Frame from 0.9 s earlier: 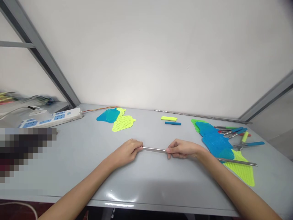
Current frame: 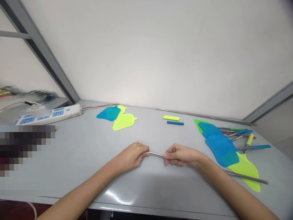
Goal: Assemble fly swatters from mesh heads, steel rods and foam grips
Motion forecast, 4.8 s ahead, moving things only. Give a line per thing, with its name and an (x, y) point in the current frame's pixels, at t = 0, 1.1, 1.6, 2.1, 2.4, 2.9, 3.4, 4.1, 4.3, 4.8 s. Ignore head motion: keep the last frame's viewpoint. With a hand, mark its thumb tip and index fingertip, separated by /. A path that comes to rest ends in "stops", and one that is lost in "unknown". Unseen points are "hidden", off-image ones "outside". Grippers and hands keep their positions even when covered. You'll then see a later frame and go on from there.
telescopic steel rod: (162, 155) (162, 150) (164, 148) (164, 147) (164, 147) (165, 150) (164, 150) (164, 152) stops
left hand: (149, 151)/(146, 159) (146, 143)/(146, 149) (144, 140)/(142, 148) (141, 139)/(139, 146) (141, 139)/(139, 146) (142, 143)/(137, 150) (143, 144)/(138, 151) (143, 145)/(139, 153) (144, 146)/(139, 154) (145, 147)/(140, 155)
right hand: (165, 156)/(167, 165) (167, 150)/(164, 157) (169, 149)/(169, 157) (170, 147)/(170, 156) (170, 148)/(170, 156) (169, 150)/(169, 158) (170, 150)/(169, 159) (171, 152)/(167, 159) stops

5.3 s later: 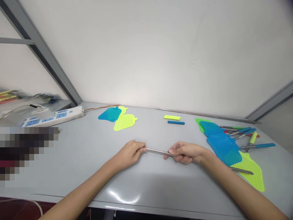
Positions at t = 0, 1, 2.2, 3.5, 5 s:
left hand: (148, 149)/(143, 158) (143, 141)/(139, 149) (143, 144)/(137, 151) (150, 149)/(146, 155) (145, 154)/(145, 162)
right hand: (170, 154)/(165, 160) (171, 145)/(168, 155) (175, 150)/(174, 157) (169, 152)/(168, 162) (171, 157)/(170, 166)

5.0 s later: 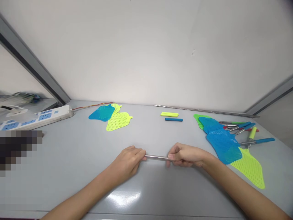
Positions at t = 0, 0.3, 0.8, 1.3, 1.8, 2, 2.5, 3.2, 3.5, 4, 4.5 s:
telescopic steel rod: (161, 158) (161, 159) (158, 154) (161, 149) (161, 142) (160, 138) (163, 133) (168, 144) (168, 145) (167, 147) (166, 149)
left hand: (141, 156)/(141, 164) (143, 159)/(142, 167) (141, 150)/(141, 155) (138, 147)/(138, 154) (131, 140)/(131, 147) (128, 136)/(127, 144) (136, 141)/(133, 150) (145, 155)/(142, 163) (147, 157)/(143, 165) stops
right hand: (169, 158)/(168, 167) (170, 159)/(168, 169) (166, 154)/(162, 163) (173, 150)/(173, 158) (183, 140)/(186, 148) (186, 137)/(190, 144) (194, 115)/(196, 121) (201, 120)/(207, 129) (198, 121)/(203, 132) (193, 129)/(199, 137) (190, 131)/(195, 140)

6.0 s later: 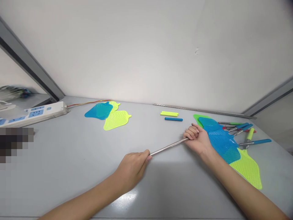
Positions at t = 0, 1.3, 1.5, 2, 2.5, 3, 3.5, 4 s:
telescopic steel rod: (168, 147) (164, 151) (164, 153) (163, 155) (163, 153) (162, 152) (161, 147) (160, 144)
left hand: (150, 157)/(144, 166) (148, 157)/(143, 167) (150, 157)/(144, 169) (151, 158)/(146, 169) (153, 160)/(147, 169) (154, 158)/(148, 166) (151, 150)/(148, 158) (147, 145)/(141, 155)
right hand: (192, 125)/(199, 133) (188, 133)/(193, 143) (187, 135)/(192, 145) (183, 138)/(188, 148) (181, 134)/(187, 143) (180, 134)/(185, 140) (178, 132)/(182, 137) (175, 132)/(175, 134)

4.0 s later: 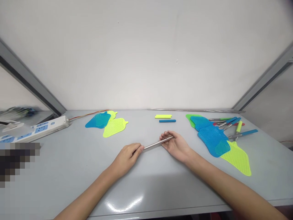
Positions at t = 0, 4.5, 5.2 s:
left hand: (144, 147)/(139, 157) (123, 127)/(126, 131) (138, 142)/(140, 144)
right hand: (169, 132)/(168, 134) (166, 136)/(165, 140) (164, 134)/(162, 138)

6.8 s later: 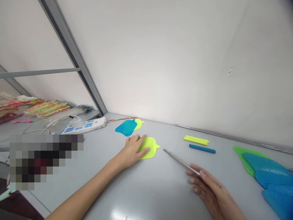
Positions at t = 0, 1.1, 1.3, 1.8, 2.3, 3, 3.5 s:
telescopic steel rod: (183, 163) (188, 165) (192, 165) (191, 168) (188, 167) (184, 170) (185, 171)
yellow mesh swatter head: (147, 147) (148, 150) (148, 150) (146, 157) (146, 158) (144, 159) (144, 162)
left hand: (149, 148)/(149, 136) (154, 155)/(152, 136) (153, 147)/(149, 137) (154, 150)/(150, 146) (154, 151)/(150, 146) (152, 150)/(147, 149) (153, 149)/(148, 150)
right hand: (202, 170)/(192, 166) (209, 168)/(197, 166) (215, 168)/(200, 165) (216, 168)/(201, 168) (211, 168)/(199, 168) (206, 169)/(195, 169) (207, 168)/(198, 168)

